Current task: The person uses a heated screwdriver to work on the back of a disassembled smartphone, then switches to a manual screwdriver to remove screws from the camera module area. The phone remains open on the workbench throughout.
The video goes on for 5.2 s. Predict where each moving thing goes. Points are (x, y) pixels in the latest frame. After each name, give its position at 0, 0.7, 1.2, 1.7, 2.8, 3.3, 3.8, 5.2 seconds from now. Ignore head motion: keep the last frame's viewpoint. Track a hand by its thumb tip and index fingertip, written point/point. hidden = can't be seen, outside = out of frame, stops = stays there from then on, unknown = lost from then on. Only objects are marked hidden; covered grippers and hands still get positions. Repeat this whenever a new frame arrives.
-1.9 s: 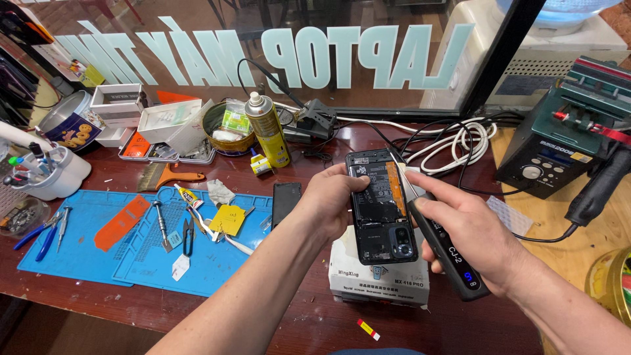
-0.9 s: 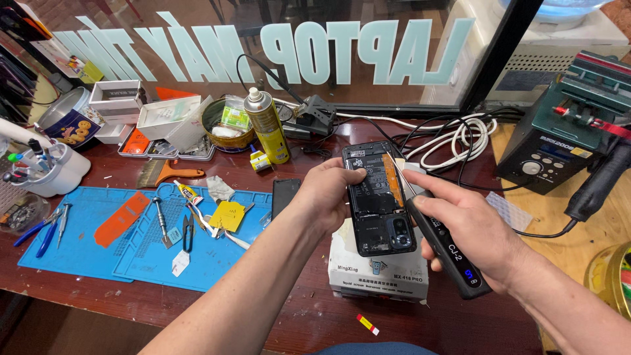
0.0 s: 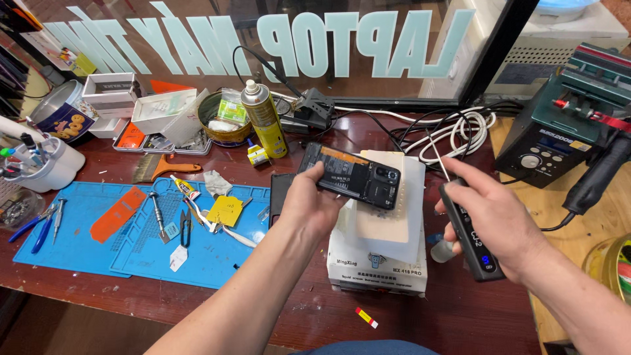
opened black smartphone: (351, 176) (351, 200) (352, 203) stops
black CJ-2 electric screwdriver tool: (470, 228) (415, 267) (426, 264) (428, 265) (441, 261) (467, 288) (453, 294) (462, 304)
left hand: (320, 164)/(333, 158) (338, 199)/(335, 193) (337, 202)/(336, 194) (337, 204)/(333, 196) (334, 205)/(332, 197) (331, 209)/(334, 210) (332, 208)/(327, 206) (331, 204)/(336, 205)
right hand: (450, 191)/(444, 163) (378, 234)/(371, 206) (392, 222)/(389, 203) (398, 223)/(390, 203) (420, 220)/(406, 199) (431, 248)/(420, 225) (429, 255)/(414, 229) (427, 272)/(410, 241)

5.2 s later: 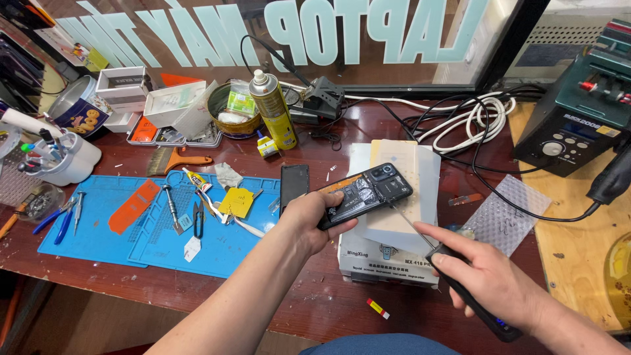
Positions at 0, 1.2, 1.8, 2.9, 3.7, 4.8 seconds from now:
opened black smartphone: (361, 194) (367, 167) (372, 162) stops
black CJ-2 electric screwdriver tool: (473, 293) (470, 271) (474, 249) (468, 246) (472, 247) (481, 242)
left hand: (338, 193)/(343, 195) (344, 165)/(352, 162) (351, 160)/(357, 162) (352, 159)/(353, 161) (353, 158)/(351, 162) (355, 165)/(347, 166)
right hand: (438, 261)/(420, 230) (439, 234)/(422, 205) (443, 207)/(426, 189) (437, 207)/(424, 187) (443, 209)/(431, 186) (456, 206)/(444, 185)

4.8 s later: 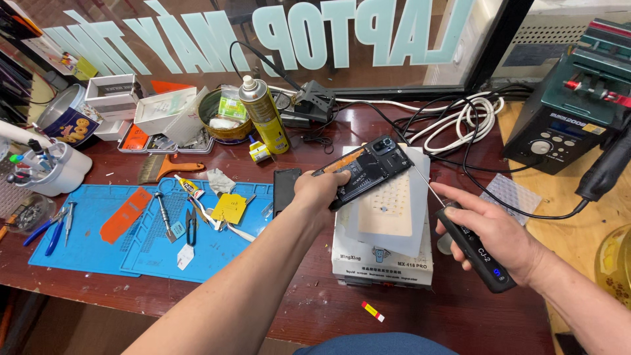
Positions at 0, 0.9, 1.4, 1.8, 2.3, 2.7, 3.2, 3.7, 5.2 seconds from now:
opened black smartphone: (363, 172) (353, 170) (353, 170) (353, 170) (353, 170) (353, 170) (353, 170) (353, 170) (389, 185)
black CJ-2 electric screwdriver tool: (474, 247) (389, 222) (355, 212) (361, 214) (351, 216) (329, 205) (323, 225) (369, 178) (516, 240)
left hand: (347, 171)/(340, 173) (323, 129)/(342, 130) (317, 116)/(328, 120) (318, 123)/(335, 130) (319, 145)/(326, 142) (291, 143)/(294, 139) (253, 145)/(256, 148) (249, 199)/(253, 208) (383, 184)/(377, 186)
right hand: (448, 210)/(437, 189) (354, 160)/(345, 180) (333, 151)/(331, 178) (340, 148)/(339, 179) (325, 162)/(330, 193) (285, 166)/(304, 163) (271, 190)/(285, 176) (337, 138)/(341, 139) (522, 191)/(502, 196)

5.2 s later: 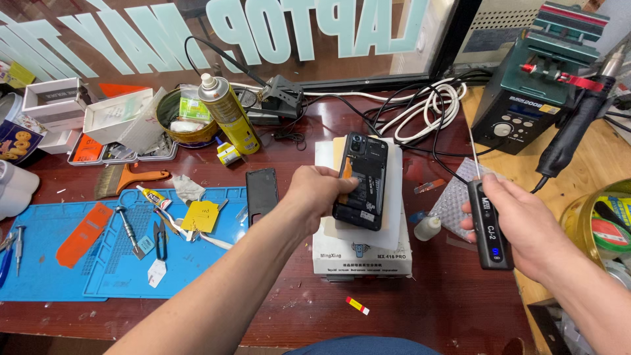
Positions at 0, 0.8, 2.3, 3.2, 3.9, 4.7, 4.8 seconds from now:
opened black smartphone: (362, 180) (349, 193) (368, 188) (343, 215) hidden hidden hidden
black CJ-2 electric screwdriver tool: (488, 224) (224, 225) (219, 224) stops
gold screwdriver with purple cap: (167, 221) (167, 221) (143, 210) (282, 157) (121, 214) outside outside
left hand: (358, 178)/(352, 181) (231, 206)/(229, 201) (151, 199)/(148, 204) (263, 164)/(261, 165) (146, 210)/(148, 212) (13, 221)/(32, 207) outside/(21, 212)
right hand: (490, 176)/(472, 182) (340, 174)/(369, 143) (336, 196)/(376, 154) (287, 174)/(287, 161) (142, 214)/(145, 204) (39, 233)/(50, 229) (23, 231)/(37, 226)

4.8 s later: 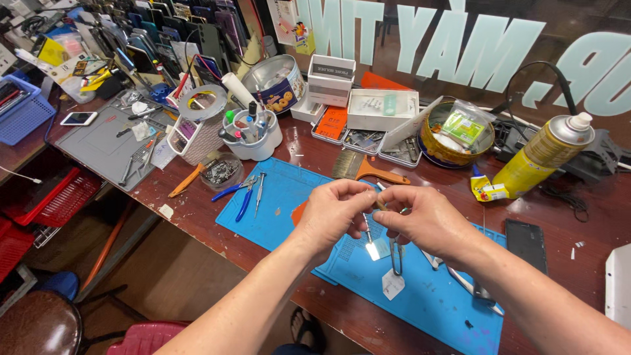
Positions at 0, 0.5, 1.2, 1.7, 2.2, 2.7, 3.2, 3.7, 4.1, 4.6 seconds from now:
gold screwdriver with purple cap: (381, 204) (275, 146) (217, 114) (221, 123) (224, 123) (216, 137) (206, 137) (221, 117) (271, 167) (277, 210)
left hand: (373, 194)/(374, 196) (299, 145)/(299, 147) (241, 127)/(250, 119) (243, 136)/(245, 131) (245, 125)/(257, 119) (230, 135)/(233, 137) (219, 139)/(223, 144) (199, 120)/(201, 123) (202, 133)/(205, 138) (264, 185)/(263, 189)
right hand: (376, 218)/(373, 213) (300, 173)/(301, 170) (261, 142)/(263, 135) (261, 149)/(266, 143) (253, 151)/(256, 152) (241, 161)/(249, 162) (225, 152)/(228, 159) (241, 122)/(243, 128) (281, 168)/(287, 174) (280, 208)/(284, 214)

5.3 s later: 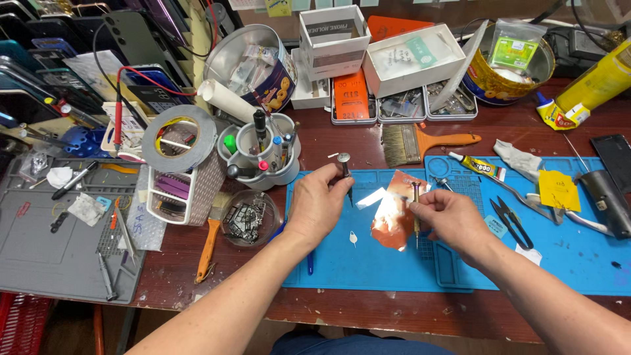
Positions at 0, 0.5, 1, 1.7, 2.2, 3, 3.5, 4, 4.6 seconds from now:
gold screwdriver with purple cap: (416, 212) (394, 205) (387, 205) hidden hidden (357, 196) stops
slim grey precision screwdriver: (346, 177) (337, 158) (338, 161) (332, 186) (338, 191) (345, 203) stops
thick silver screwdriver: (106, 276) (106, 276) (106, 276) (106, 276) (170, 248) (351, 168) outside outside outside
left hand: (351, 180)/(347, 178) (324, 151)/(334, 150) (337, 156)/(344, 162) (176, 184)/(180, 193) (121, 260)/(118, 263) (321, 163)/(328, 171) (547, 200)/(540, 210) outside outside
right hand: (412, 205)/(413, 211) (389, 199)/(396, 209) (388, 197)/(395, 203) (326, 190)/(337, 190) (340, 198)/(347, 188) (380, 161)/(376, 178) outside/(611, 192) outside outside

